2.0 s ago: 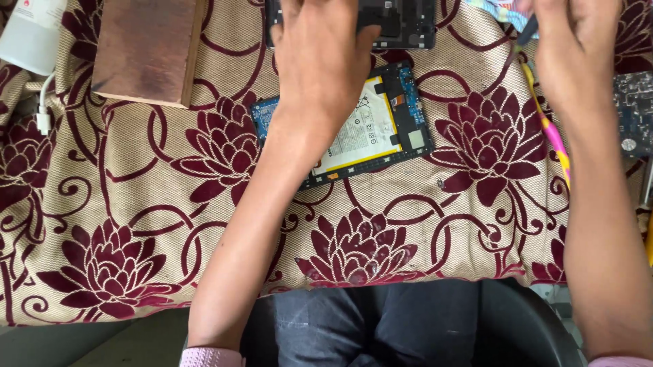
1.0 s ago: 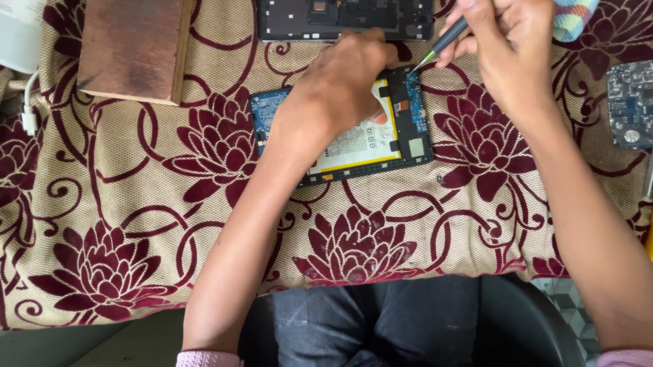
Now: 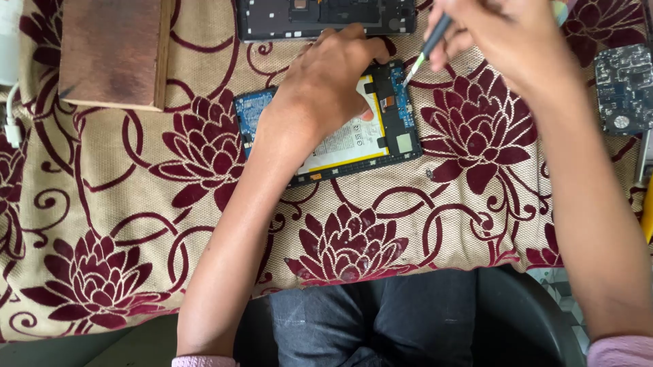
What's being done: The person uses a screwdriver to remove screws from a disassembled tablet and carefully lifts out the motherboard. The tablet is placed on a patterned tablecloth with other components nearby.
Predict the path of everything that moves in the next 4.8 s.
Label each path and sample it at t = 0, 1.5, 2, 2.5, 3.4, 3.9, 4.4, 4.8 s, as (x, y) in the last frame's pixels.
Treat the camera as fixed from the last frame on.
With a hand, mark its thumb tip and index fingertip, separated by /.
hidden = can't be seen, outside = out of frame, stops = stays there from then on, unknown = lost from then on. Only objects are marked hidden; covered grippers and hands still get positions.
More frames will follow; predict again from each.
green and black screwdriver: (439, 31) (445, 177) (449, 166) (469, 152) (469, 150) (482, 146) (513, 155) (549, 147)
small blue circuit board strip: (401, 97) (401, 97) (372, 106) (368, 90) (364, 17) (368, 25) (364, 23) (364, 23)
left hand: (364, 118)/(386, 55) (364, 117)/(385, 52) (367, 126)/(386, 54) (371, 120)/(379, 64) (344, 2)/outside (353, 25)/(339, 4) (375, 175)/(403, 48) (374, 180)/(375, 52)
right hand: (449, 2)/(438, 16) (429, 167)/(430, 161) (441, 157)/(443, 154) (454, 145)/(469, 140) (453, 145)/(470, 137) (469, 143)/(487, 133) (514, 152)/(507, 144) (552, 143)/(537, 139)

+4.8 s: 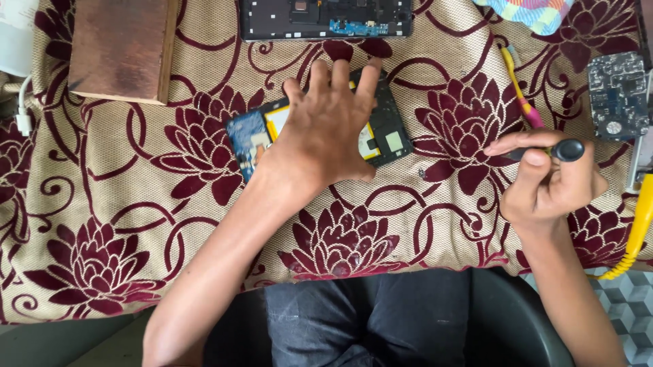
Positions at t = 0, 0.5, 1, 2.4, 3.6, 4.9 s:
green and black screwdriver: (541, 153) (562, 151) (558, 148) (489, 138) (473, 161) (454, 155)
opened tablet with exposed battery: (318, 131) (324, 173) (322, 178) (336, 132) (334, 138) (334, 138)
left hand: (370, 180)/(374, 56) (348, 154)/(330, 59) (283, 181)/(377, 187) (405, 142)/(397, 64) (278, 6)/(340, 16) (353, 62)/(358, 43)
right hand: (542, 149)/(530, 145) (563, 144)/(549, 143) (559, 145)/(546, 141) (487, 139)/(545, 113) (464, 156)/(516, 161) (446, 166)/(491, 141)

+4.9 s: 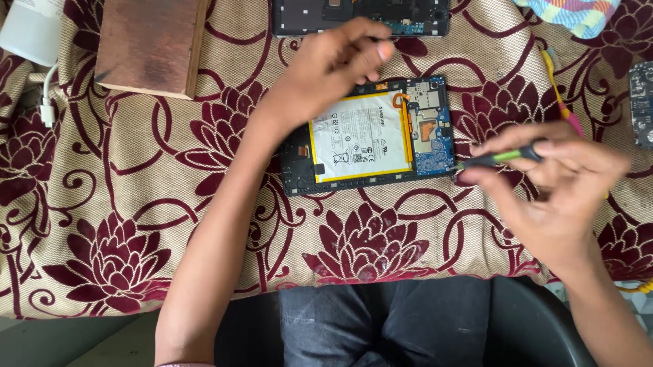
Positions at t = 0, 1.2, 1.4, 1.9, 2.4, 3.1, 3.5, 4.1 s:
green and black screwdriver: (496, 158) (499, 159) (506, 156) (502, 159) (526, 154) (624, 117) (641, 115) outside
left hand: (388, 59)/(390, 39) (395, 157)/(439, 161) (399, 158)/(442, 160) (408, 167)/(441, 160) (444, 187)/(443, 171) (457, 142)/(462, 135) (494, 122)/(523, 112) (485, 98)/(507, 92)
right hand: (483, 170)/(541, 145) (495, 165)/(548, 140) (493, 170)/(553, 140) (491, 171)/(552, 155) (509, 164)/(595, 137) (605, 118)/(607, 154) (617, 119)/(642, 115) (634, 117)/outside

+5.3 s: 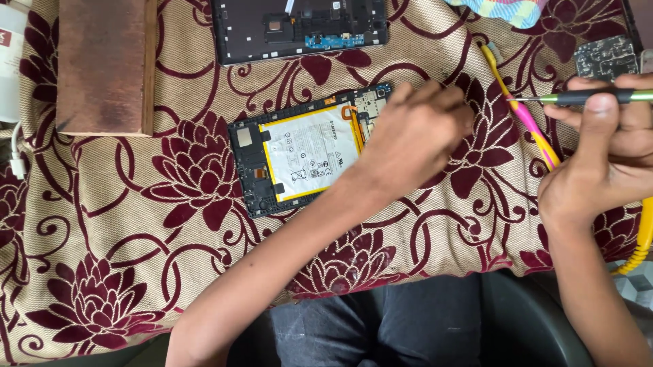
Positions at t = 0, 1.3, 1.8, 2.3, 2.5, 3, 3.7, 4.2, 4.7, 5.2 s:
green and black screwdriver: (602, 97) (390, 139) (387, 139) (387, 148) (386, 152) (392, 143) (393, 144) (395, 150) (405, 141) (427, 129)
left hand: (434, 132)/(459, 124) (348, 141)/(353, 87) (350, 141)/(356, 85) (351, 141)/(358, 84) (351, 138)/(357, 83) (350, 138)/(359, 82) (350, 141)/(361, 79) (345, 132)/(357, 101) (349, 131)/(364, 129) (363, 153)/(371, 139)
right hand: (594, 92)/(601, 86) (376, 146)/(408, 115) (387, 151)/(406, 115) (387, 164)/(404, 138) (385, 160)/(409, 134) (383, 173)/(415, 135) (388, 164)/(422, 129) (394, 159)/(427, 130) (401, 151)/(446, 114) (420, 138)/(480, 103)

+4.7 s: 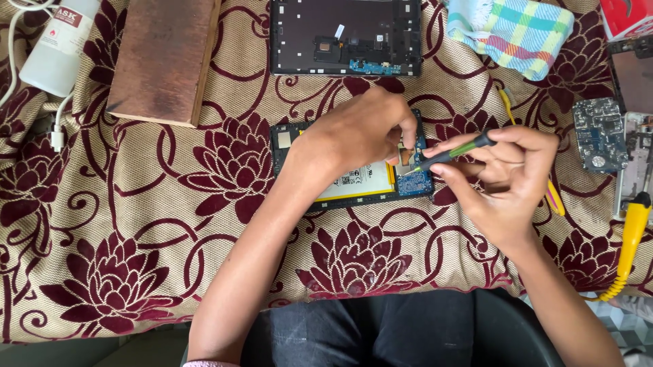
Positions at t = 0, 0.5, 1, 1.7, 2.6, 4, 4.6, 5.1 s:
green and black screwdriver: (451, 154) (472, 145) (565, 115) (579, 121) (580, 122) (475, 145) (461, 143) (463, 145)
left hand: (392, 143)/(405, 144) (403, 164)/(411, 153) (434, 154)/(455, 154) (428, 129)/(469, 107) (453, 146)/(469, 136) (409, 124)/(401, 110) (408, 125)/(401, 110) (416, 149)/(408, 102)
right hand: (442, 164)/(495, 133) (462, 154)/(524, 127) (542, 122)/(620, 116) (573, 118)/(616, 126) (577, 113)/(598, 115) (475, 144)/(523, 142) (465, 144)/(498, 130) (456, 151)/(497, 140)

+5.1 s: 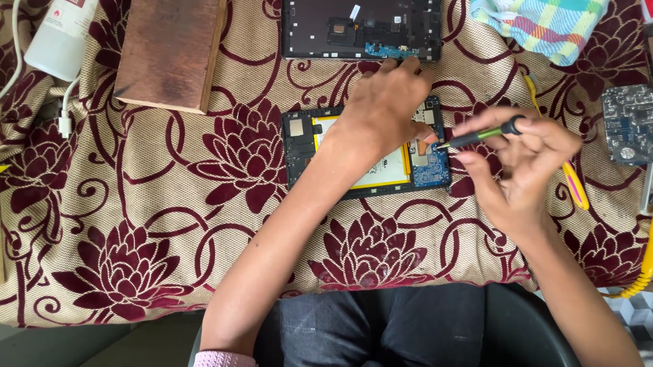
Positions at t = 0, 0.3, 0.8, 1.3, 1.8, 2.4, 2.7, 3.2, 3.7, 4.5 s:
green and black screwdriver: (480, 136) (480, 132) (469, 143) (489, 130) (486, 135) (488, 129) (492, 127) (504, 123) (626, 101) (519, 110)
left hand: (428, 139)/(420, 89) (425, 140)/(417, 85) (424, 142)/(413, 87) (422, 143)/(415, 89) (422, 143)/(416, 90) (424, 144)/(420, 91) (422, 148)/(446, 128) (425, 158)/(438, 142) (464, 148)/(502, 143) (402, 95)/(419, 92)
right hand: (471, 142)/(518, 131) (484, 139)/(528, 119) (461, 145)/(508, 135) (481, 137)/(534, 122) (474, 141)/(536, 120) (475, 140)/(540, 110) (472, 144)/(537, 112) (487, 134)/(563, 107) (593, 107)/(635, 100) (502, 119)/(576, 105)

